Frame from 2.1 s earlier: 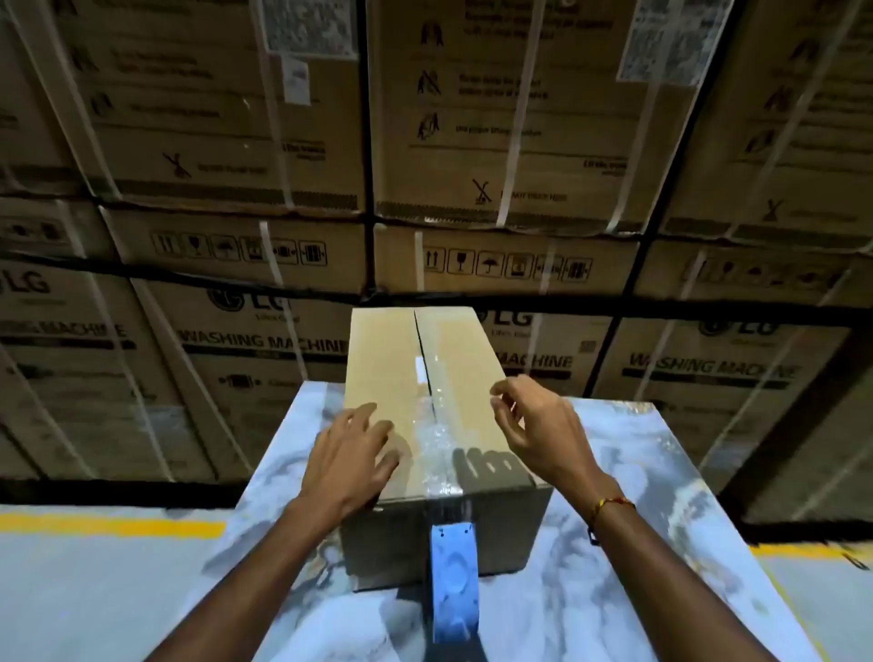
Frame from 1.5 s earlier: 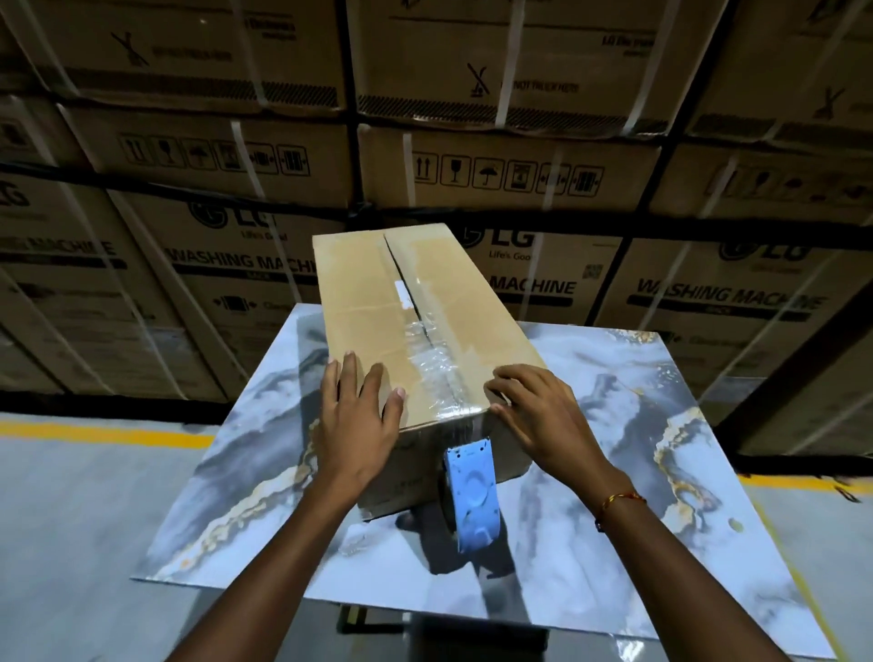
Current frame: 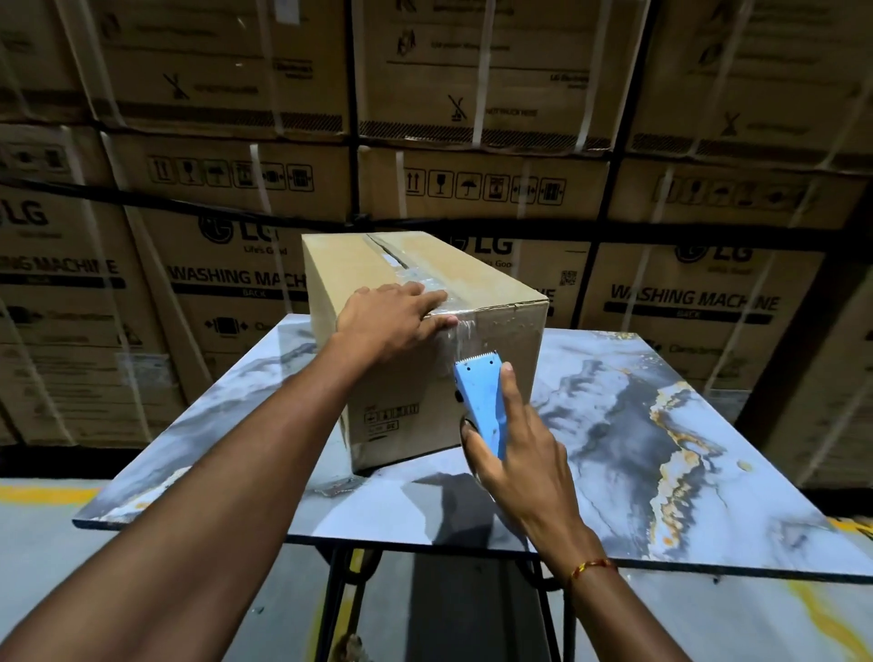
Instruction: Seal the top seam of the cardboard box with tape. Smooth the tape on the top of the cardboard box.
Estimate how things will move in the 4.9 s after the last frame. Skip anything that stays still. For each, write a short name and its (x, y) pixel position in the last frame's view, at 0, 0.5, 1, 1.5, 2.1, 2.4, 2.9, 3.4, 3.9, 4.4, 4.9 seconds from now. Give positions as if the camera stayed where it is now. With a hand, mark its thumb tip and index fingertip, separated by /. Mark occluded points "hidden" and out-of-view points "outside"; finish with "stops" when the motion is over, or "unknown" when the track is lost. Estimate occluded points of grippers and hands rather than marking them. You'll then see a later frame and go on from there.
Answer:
blue tape dispenser with clear tape roll: (482, 407) (487, 422) (520, 474) (558, 487) (538, 485) stops
left hand: (452, 315)/(444, 286) (442, 345)/(441, 289) (459, 348)/(442, 288) (437, 340)/(429, 283) (431, 338)/(428, 282) (426, 339)/(428, 282) (427, 353)/(427, 285) (421, 325)/(423, 285) (384, 286)/(379, 283) stops
right hand: (470, 427)/(517, 359) (474, 435)/(498, 370) (486, 447)/(489, 432) (546, 449)/(549, 478) (458, 325)/(453, 349) (437, 308)/(438, 352) (440, 337)/(445, 372) (451, 356)/(477, 377) (437, 306)/(452, 299) (437, 367)/(452, 298) (419, 320)/(441, 303)

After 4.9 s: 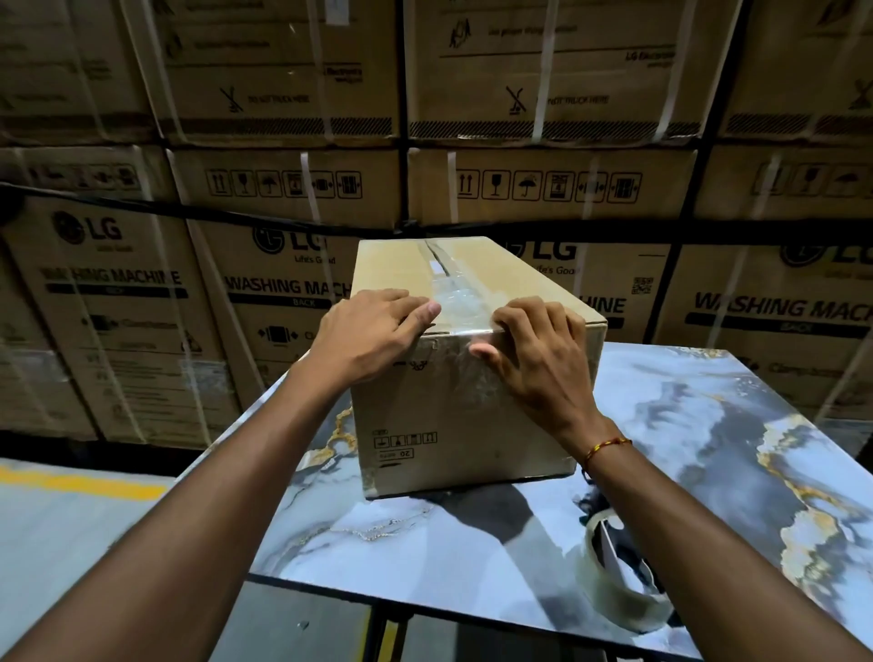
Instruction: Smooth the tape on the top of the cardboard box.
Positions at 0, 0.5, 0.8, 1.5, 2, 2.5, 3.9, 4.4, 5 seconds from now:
left hand: (433, 300)/(428, 298) (434, 300)/(431, 299) (434, 301)/(432, 300) (435, 299)/(431, 301) (436, 300)/(432, 305) (482, 339)/(421, 323) (474, 385)/(430, 310) (464, 395)/(424, 314) (457, 339)/(442, 302)
right hand: (476, 343)/(502, 321) (473, 340)/(502, 327) (471, 330)/(502, 328) (469, 373)/(496, 318) (510, 333)/(504, 309) (515, 328)/(505, 311) (500, 382)/(519, 312) (491, 385)/(511, 315) (511, 346)/(512, 313)

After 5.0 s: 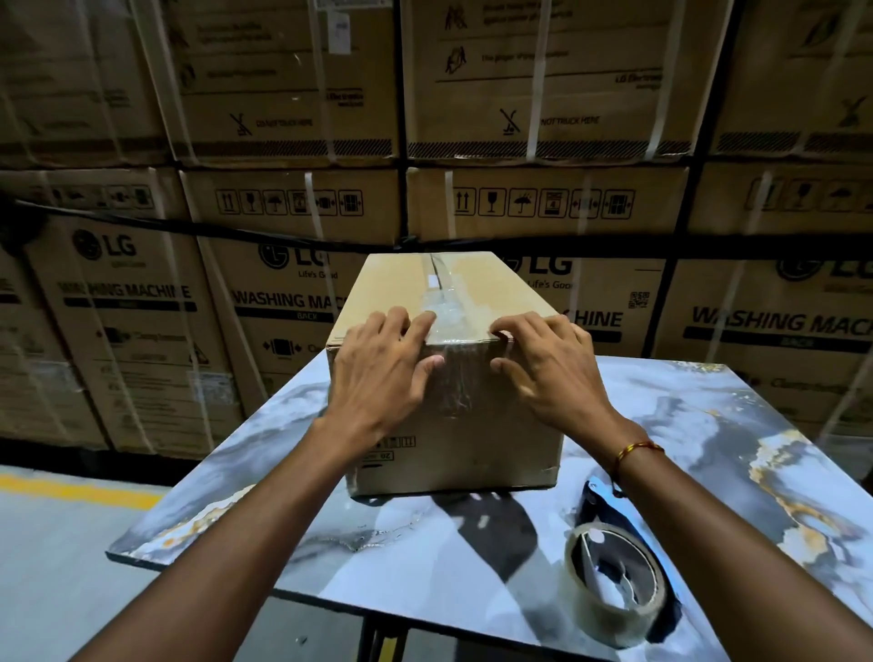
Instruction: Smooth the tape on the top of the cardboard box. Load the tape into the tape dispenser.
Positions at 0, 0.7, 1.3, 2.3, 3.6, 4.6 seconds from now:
blue tape dispenser with clear tape roll: (619, 571) (619, 571) (619, 571) (610, 578) (552, 541) (553, 537)
left hand: (440, 354)/(427, 318) (464, 307)/(461, 300) (460, 292)/(433, 312) (587, 541)/(566, 534) (562, 519)/(533, 479) (535, 471)/(534, 464)
right hand: (493, 361)/(495, 329) (490, 356)/(506, 340) (495, 372)/(501, 333) (659, 561)/(670, 561) (589, 606)/(585, 578) (606, 641)/(607, 653)

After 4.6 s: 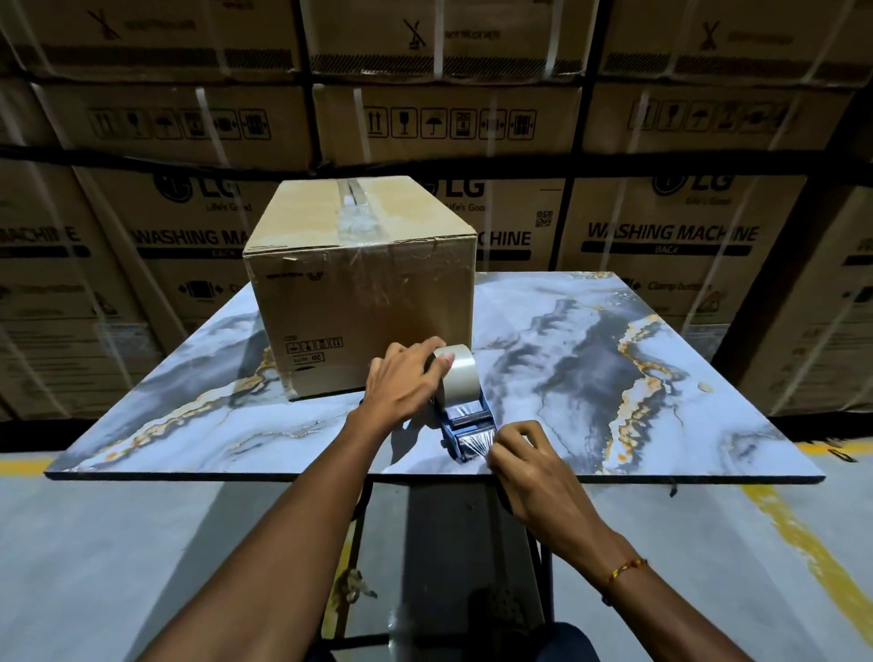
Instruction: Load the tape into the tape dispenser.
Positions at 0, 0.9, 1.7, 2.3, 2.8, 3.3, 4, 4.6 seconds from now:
left hand: (445, 351)/(446, 350) (443, 467)/(457, 450) (462, 478)/(461, 477) (453, 473)/(462, 461) (457, 482)/(457, 480) (454, 463)/(454, 476) (454, 468)/(450, 475) (457, 460)/(450, 474)
right hand: (501, 464)/(499, 468) (483, 493)/(487, 489) (506, 482)/(502, 471) (496, 474)/(493, 478) (497, 473)/(496, 478) (490, 469)/(495, 473) (471, 446)/(496, 452) (478, 459)/(500, 455)

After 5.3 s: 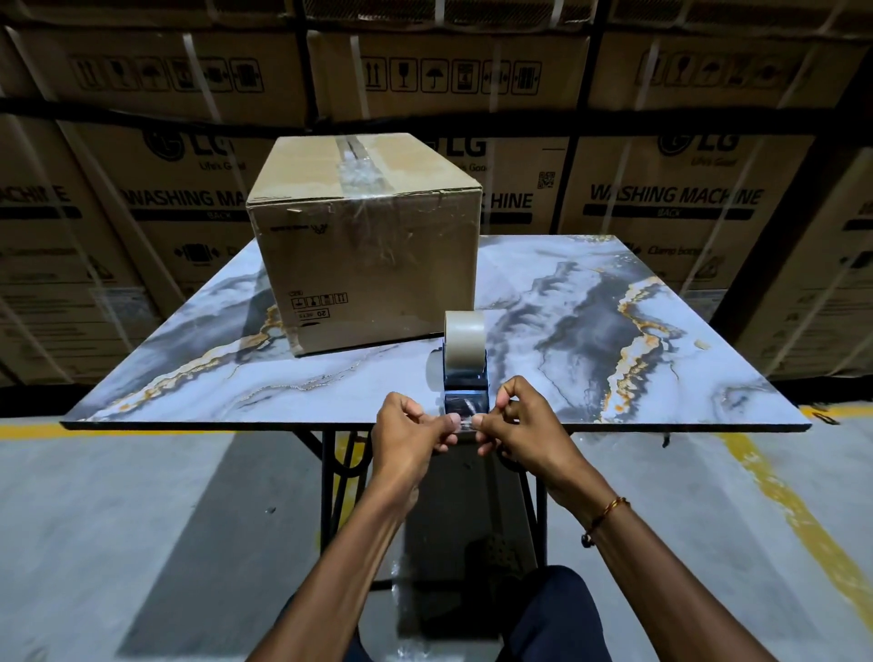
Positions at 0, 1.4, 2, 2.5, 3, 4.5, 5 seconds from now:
blue tape dispenser with clear tape roll: (465, 362) (464, 364) (464, 364) (464, 362) (464, 364) (467, 368) (505, 381)
left hand: (456, 422)/(421, 414) (466, 421)/(444, 400) (465, 431)/(442, 390) (460, 430)/(444, 392) (468, 433)/(449, 396) (454, 373)/(454, 379) (491, 386)/(493, 383)
right hand: (478, 415)/(500, 409) (490, 422)/(503, 404) (483, 420)/(500, 401) (467, 413)/(491, 394) (489, 418)/(506, 394) (480, 369)/(474, 369) (518, 384)/(511, 386)

